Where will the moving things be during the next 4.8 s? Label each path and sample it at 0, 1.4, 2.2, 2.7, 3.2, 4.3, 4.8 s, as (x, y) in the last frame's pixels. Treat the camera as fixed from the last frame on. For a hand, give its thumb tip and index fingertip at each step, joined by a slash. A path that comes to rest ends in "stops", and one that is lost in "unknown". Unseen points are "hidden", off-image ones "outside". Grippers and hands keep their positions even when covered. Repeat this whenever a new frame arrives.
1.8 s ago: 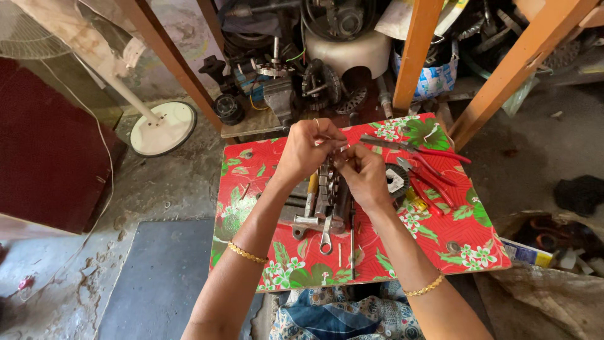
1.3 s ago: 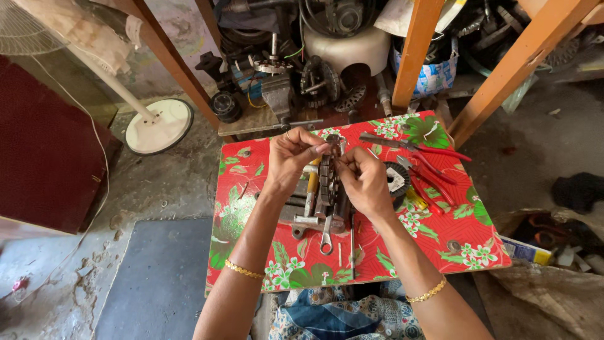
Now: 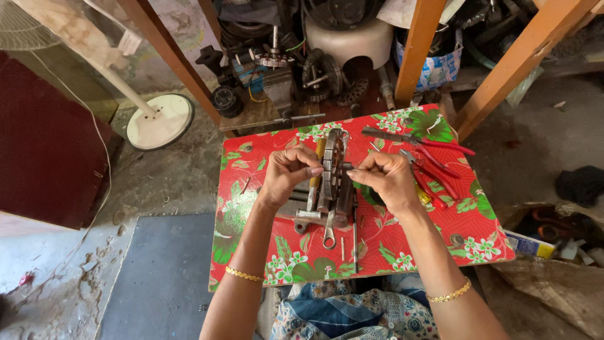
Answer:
thin copper wire strand: (336, 171) (341, 137) (335, 167) (346, 151) (383, 140) (341, 141) (331, 152)
left hand: (319, 172)/(316, 168) (335, 121)/(328, 125) (315, 172)/(310, 167) (297, 143)/(297, 146) (355, 153)/(367, 146) (330, 128)/(328, 127) (316, 144)/(311, 147)
right hand: (353, 173)/(360, 177) (343, 155)/(349, 160) (356, 168)/(363, 170) (390, 155)/(398, 164) (402, 140)/(409, 148) (345, 155)/(349, 160) (344, 161)/(348, 166)

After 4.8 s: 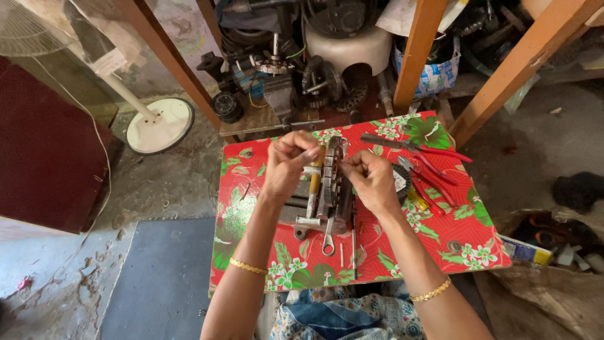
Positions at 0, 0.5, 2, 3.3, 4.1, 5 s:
thin copper wire strand: (330, 158) (337, 177) (342, 142) (333, 177) (374, 163) (376, 161)
left hand: (317, 150)/(311, 153) (318, 181)/(317, 176) (342, 134)/(348, 129) (317, 179)/(313, 177) (344, 161)/(345, 142) (357, 156)/(358, 152)
right hand: (344, 166)/(348, 171) (356, 178)/(370, 185) (341, 155)/(350, 155) (350, 178)/(358, 180) (383, 162)/(390, 166) (388, 173)/(392, 172)

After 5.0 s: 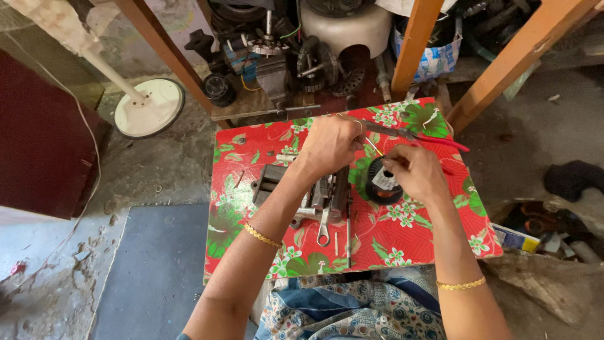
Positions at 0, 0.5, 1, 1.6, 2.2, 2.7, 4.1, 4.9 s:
thin copper wire strand: (375, 151) (375, 131) (375, 133) (387, 124) (367, 161) (385, 135) (395, 138) (388, 128)
right hand: (387, 163)/(390, 162) (386, 121)/(386, 133) (386, 139)/(391, 130) (410, 127)/(428, 91) (364, 186)/(366, 181) (414, 133)/(415, 136) (414, 145)/(417, 144) (404, 126)/(415, 113)

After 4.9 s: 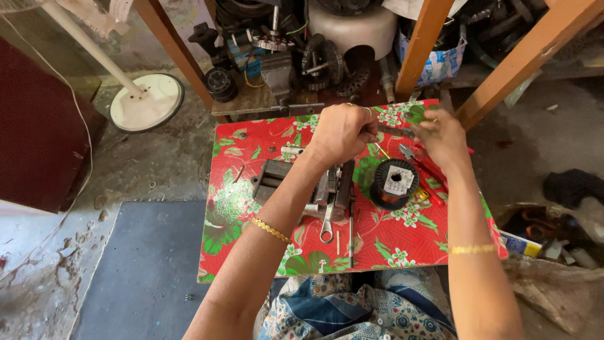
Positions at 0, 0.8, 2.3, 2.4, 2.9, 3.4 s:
black spool of copper wire with white label: (394, 183) (394, 183) (378, 190) stops
thin copper wire strand: (398, 127) (412, 139) (375, 145) (378, 141) (386, 123) (424, 128)
right hand: (414, 125)/(424, 113) (445, 171)/(465, 148) (368, 160)/(371, 163) (380, 151)/(384, 152) (398, 127)/(384, 127) (487, 121)/(480, 135)

